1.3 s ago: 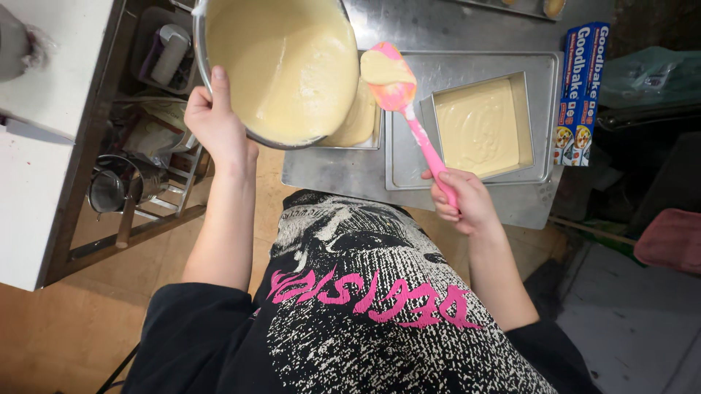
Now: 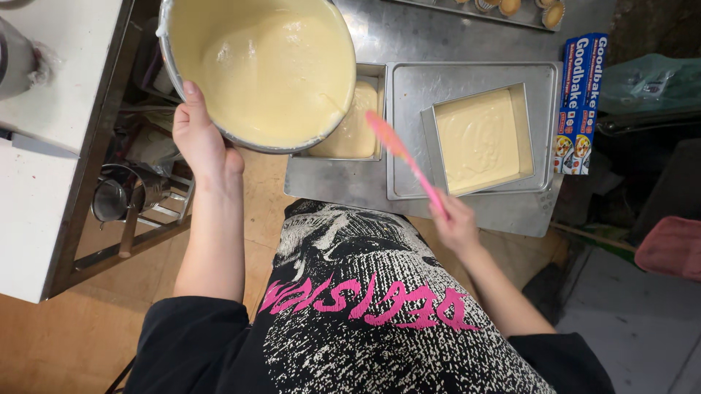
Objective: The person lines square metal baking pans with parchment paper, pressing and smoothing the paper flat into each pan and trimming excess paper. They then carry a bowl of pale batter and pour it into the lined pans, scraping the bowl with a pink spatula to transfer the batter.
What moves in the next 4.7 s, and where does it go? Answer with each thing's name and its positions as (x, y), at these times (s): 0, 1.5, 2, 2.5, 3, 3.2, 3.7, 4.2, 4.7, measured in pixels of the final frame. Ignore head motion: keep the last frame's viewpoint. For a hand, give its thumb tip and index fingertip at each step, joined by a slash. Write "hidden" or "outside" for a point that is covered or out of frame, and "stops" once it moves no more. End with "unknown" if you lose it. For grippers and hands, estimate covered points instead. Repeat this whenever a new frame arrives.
metal mixing bowl of batter: (261, 61) (273, 57) (247, 61) (256, 71) (271, 69) (290, 64) (250, 73) (152, 114) (168, 126)
pink spatula: (407, 160) (387, 144) (393, 145) (408, 142) (420, 101) (334, 113) (279, 125) (205, 157) (217, 164)
left hand: (185, 85)/(205, 104) (212, 75)/(227, 104) (184, 93)/(204, 106) (188, 116)/(208, 98) (205, 120)/(224, 106) (224, 116)/(245, 100) (166, 143)/(204, 112) (97, 212)/(123, 172) (114, 219)/(140, 184)
right hand: (431, 205)/(434, 187) (420, 167)/(416, 157) (420, 179)/(421, 164) (438, 176)/(432, 178) (467, 172)/(459, 149) (382, 173)/(382, 132) (387, 198)/(376, 179) (333, 146)/(322, 135) (330, 142)/(317, 130)

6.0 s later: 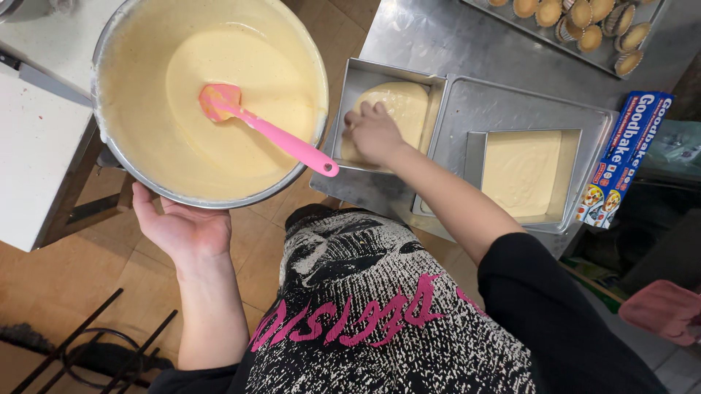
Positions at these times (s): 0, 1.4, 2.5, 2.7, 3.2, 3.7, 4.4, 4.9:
metal mixing bowl of batter: (210, 94) (239, 103) (335, 67) (353, 75) (356, 66) (362, 65) (372, 79) (355, 77)
pink spatula: (266, 129) (287, 139) (363, 112) (370, 117) (457, 76) (468, 112) (455, 115) (450, 115)
left hand: (135, 187)/(163, 155) (162, 184)/(189, 157) (226, 120)/(266, 101) (247, 120)/(286, 106) (228, 65)/(278, 57) (235, 48)/(281, 86) (294, 85)/(294, 118) (277, 82)/(280, 117)
right hand: (351, 143)/(350, 137) (382, 103)/(381, 94) (432, 162)/(455, 130) (397, 176)/(426, 140) (476, 124)/(488, 114) (485, 166)/(488, 156) (477, 175)/(478, 165) (472, 175)/(472, 165)

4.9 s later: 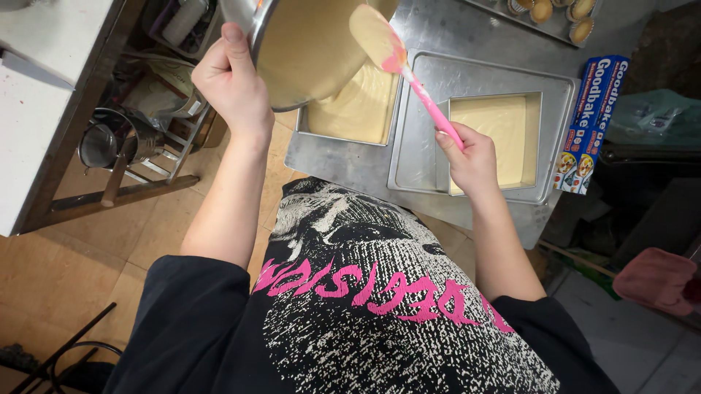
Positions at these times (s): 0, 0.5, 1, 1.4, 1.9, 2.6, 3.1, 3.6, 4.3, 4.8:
metal mixing bowl of batter: (307, 28) (286, 31) (257, 25) (278, 19) (316, 29) (248, 16) (244, 9) (436, 42) (572, 117) (562, 111)
pink spatula: (411, 79) (434, 92) (437, 103) (418, 95) (382, 134) (413, 137) (402, 121) (571, 175) (668, 101) (549, 126)
left hand: (231, 29)/(242, 74) (176, 44)/(221, 40) (137, 61)/(181, 41) (148, 36)/(204, 42) (214, 46)/(260, 68) (152, 69)/(185, 41) (142, 66)/(184, 32) (325, 37)/(348, 23) (514, 82)/(485, 126) (510, 80)/(476, 116)
right hand: (437, 135)/(438, 128) (457, 147)/(443, 147) (457, 150)/(445, 153) (436, 129)/(444, 134) (407, 160)/(413, 160) (445, 171)/(431, 183) (438, 163)/(421, 173) (575, 234)/(554, 231) (676, 128)/(685, 128) (573, 149)/(570, 153)

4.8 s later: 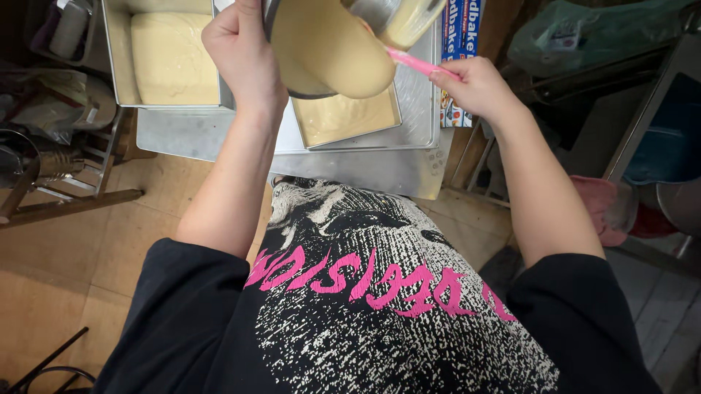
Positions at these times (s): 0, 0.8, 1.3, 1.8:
metal mixing bowl of batter: (345, 22) (314, 17) (306, 17) (282, 24)
pink spatula: (403, 58) (413, 60) (430, 61) (458, 98)
left hand: outside/(254, 45) outside/(233, 33) (188, 10)/(237, 24) (161, 35)/(206, 22)
right hand: (433, 78)/(438, 85) (459, 102)/(452, 112) (469, 106)/(453, 117) (488, 145)/(472, 152)

